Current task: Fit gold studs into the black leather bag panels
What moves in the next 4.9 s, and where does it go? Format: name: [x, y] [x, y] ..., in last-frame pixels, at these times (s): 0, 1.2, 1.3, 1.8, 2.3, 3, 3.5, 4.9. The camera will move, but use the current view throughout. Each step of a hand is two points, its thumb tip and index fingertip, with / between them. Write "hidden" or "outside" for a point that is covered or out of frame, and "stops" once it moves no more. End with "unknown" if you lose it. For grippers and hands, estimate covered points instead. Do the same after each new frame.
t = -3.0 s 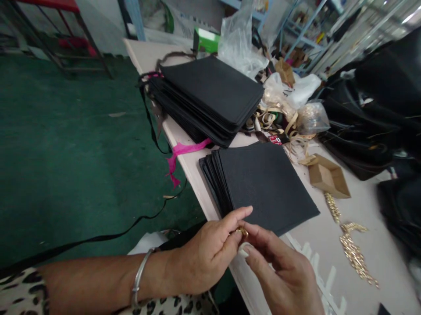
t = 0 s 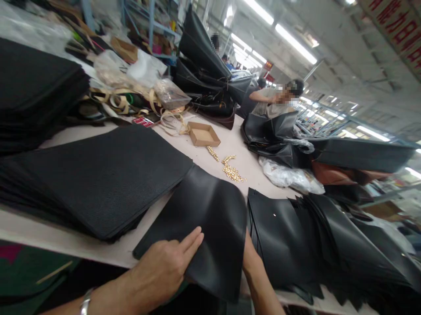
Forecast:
black leather panel: [201, 229] [197, 227] [196, 229] [191, 227] [188, 227] [186, 220] [191, 226] [185, 229]
gold stud cap: hidden hidden [243, 180] [191, 239] [187, 239] [190, 233] [196, 233] [248, 236]
left hand: [168, 270]/[203, 237] [187, 286]/[202, 244] [189, 284]/[202, 243] [191, 277]/[200, 247] [192, 280]/[198, 249] [190, 268]/[199, 249] [181, 277]/[197, 255] [166, 276]/[177, 221]
right hand: [224, 216]/[223, 207] [248, 181]/[248, 180] [246, 184]/[246, 182] [203, 239]/[200, 240] [202, 237]/[199, 241] [204, 237]/[203, 239] [212, 196]/[219, 184] [173, 271]/[160, 264]

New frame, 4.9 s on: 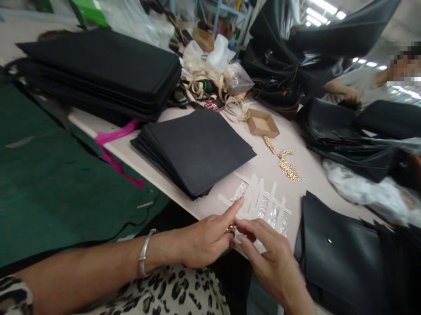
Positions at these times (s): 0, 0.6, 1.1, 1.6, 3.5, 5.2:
black leather panel: [203, 149] [203, 149] [195, 150] [165, 171] [206, 191] [261, 205]
gold stud base: hidden [230, 197] [202, 147] [185, 164] [218, 195] hidden
handful of gold stud bases: [231, 229] [195, 211] [147, 184] hidden hidden hidden
left hand: [233, 238]/[242, 198] [205, 216]/[218, 203] [163, 176]/[169, 172] [144, 165]/[154, 167] [196, 192]/[210, 191] [240, 230]/[262, 219]
right hand: [241, 238]/[231, 227] [231, 202]/[230, 196] [203, 147]/[205, 150] [182, 162]/[186, 166] [217, 194]/[222, 196] [294, 216]/[289, 209]

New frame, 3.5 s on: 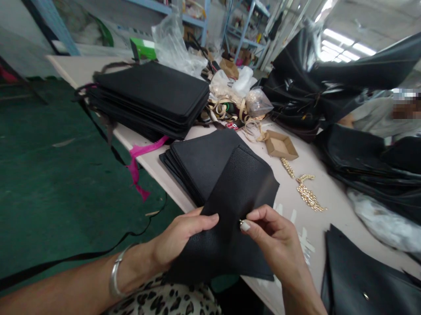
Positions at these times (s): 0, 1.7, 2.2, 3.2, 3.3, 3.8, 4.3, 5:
black leather panel: [234, 219] [283, 236] [278, 230] [278, 230] [276, 228] [274, 228] [275, 224] [279, 232]
gold stud cap: hidden hidden hidden [296, 232] [286, 243] [278, 245] [276, 242] [282, 244]
left hand: [223, 218]/[234, 216] [258, 262]/[283, 253] [264, 281]/[280, 254] [268, 285]/[276, 255] [268, 285]/[276, 254] [268, 284]/[274, 254] [268, 283]/[272, 256] [256, 267]/[271, 261]
right hand: [241, 221]/[246, 224] [320, 255]/[313, 245] [331, 208]/[325, 205] [298, 232]/[294, 233] [287, 244]/[283, 245] [280, 245]/[275, 248] [280, 244]/[278, 248] [306, 237]/[317, 234]

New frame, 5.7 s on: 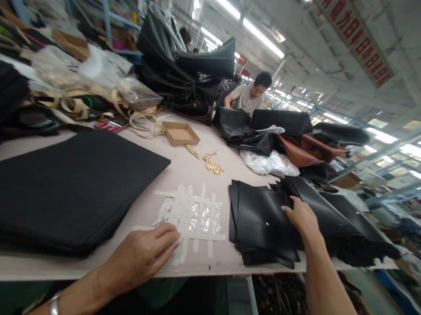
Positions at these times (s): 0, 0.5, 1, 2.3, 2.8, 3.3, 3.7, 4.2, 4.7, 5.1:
black leather panel: [263, 219] [264, 220] [263, 219] [219, 219] stops
gold stud base: hidden hidden hidden hidden [132, 257] [136, 253] [122, 254] [103, 256] [80, 258] [58, 260]
right hand: [279, 204]/[283, 195] [234, 198]/[232, 186] [273, 205]/[280, 205] [119, 265]/[125, 251] [143, 256]/[126, 255] [146, 254]/[127, 256] [147, 254]/[126, 262] unknown

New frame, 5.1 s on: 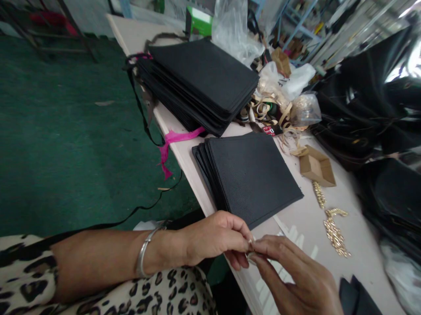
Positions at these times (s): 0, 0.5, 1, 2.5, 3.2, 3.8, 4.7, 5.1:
black leather panel: [253, 177] [253, 177] [230, 198] [293, 268] [290, 263] [291, 270] [291, 259] [289, 256]
gold stud base: [250, 246] [265, 180] [236, 191] hidden hidden hidden hidden hidden
left hand: [255, 253]/[254, 251] [216, 195]/[215, 197] [217, 193]/[215, 196] [261, 275]/[294, 280] [264, 302]/[290, 285] [273, 313]/[291, 284] [277, 312]/[280, 288] [278, 312]/[282, 287]
right hand: [260, 257]/[252, 250] [266, 181]/[266, 176] [237, 191]/[235, 191] [327, 286]/[328, 270] [347, 250]/[342, 248] unknown

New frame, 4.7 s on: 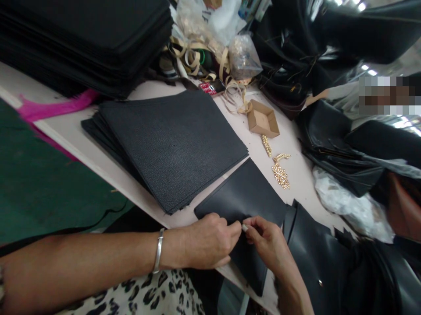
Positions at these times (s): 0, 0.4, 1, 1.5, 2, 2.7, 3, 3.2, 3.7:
black leather panel: [243, 210] [242, 208] [241, 210] [259, 226] [336, 294] [336, 294] hidden hidden hidden
black leather panel: [174, 144] [174, 144] [174, 144] [174, 144] [174, 144] [174, 144] [174, 144] [175, 153] [166, 153]
gold stud base: hidden hidden hidden hidden hidden [199, 246] [197, 156] [183, 141] [172, 161]
gold stud cap: [243, 226] [243, 223] [243, 222] [253, 229] [342, 300] hidden hidden hidden hidden
handful of gold stud bases: hidden hidden hidden [234, 239] hidden hidden hidden hidden [86, 179]
left hand: [232, 258]/[234, 238] [233, 257]/[237, 235] [228, 241]/[237, 242] [236, 249]/[245, 244] [238, 259]/[239, 265] [199, 256]/[204, 256] [116, 197]/[130, 195] [116, 186]/[132, 183] [111, 169]/[128, 165]
right hand: [244, 225]/[240, 228] [245, 223]/[244, 226] [264, 223]/[265, 221] [299, 242]/[300, 228] [332, 292]/[327, 274] [214, 243]/[200, 243] [197, 158]/[199, 154] [182, 143]/[185, 142] [170, 159]/[175, 160]

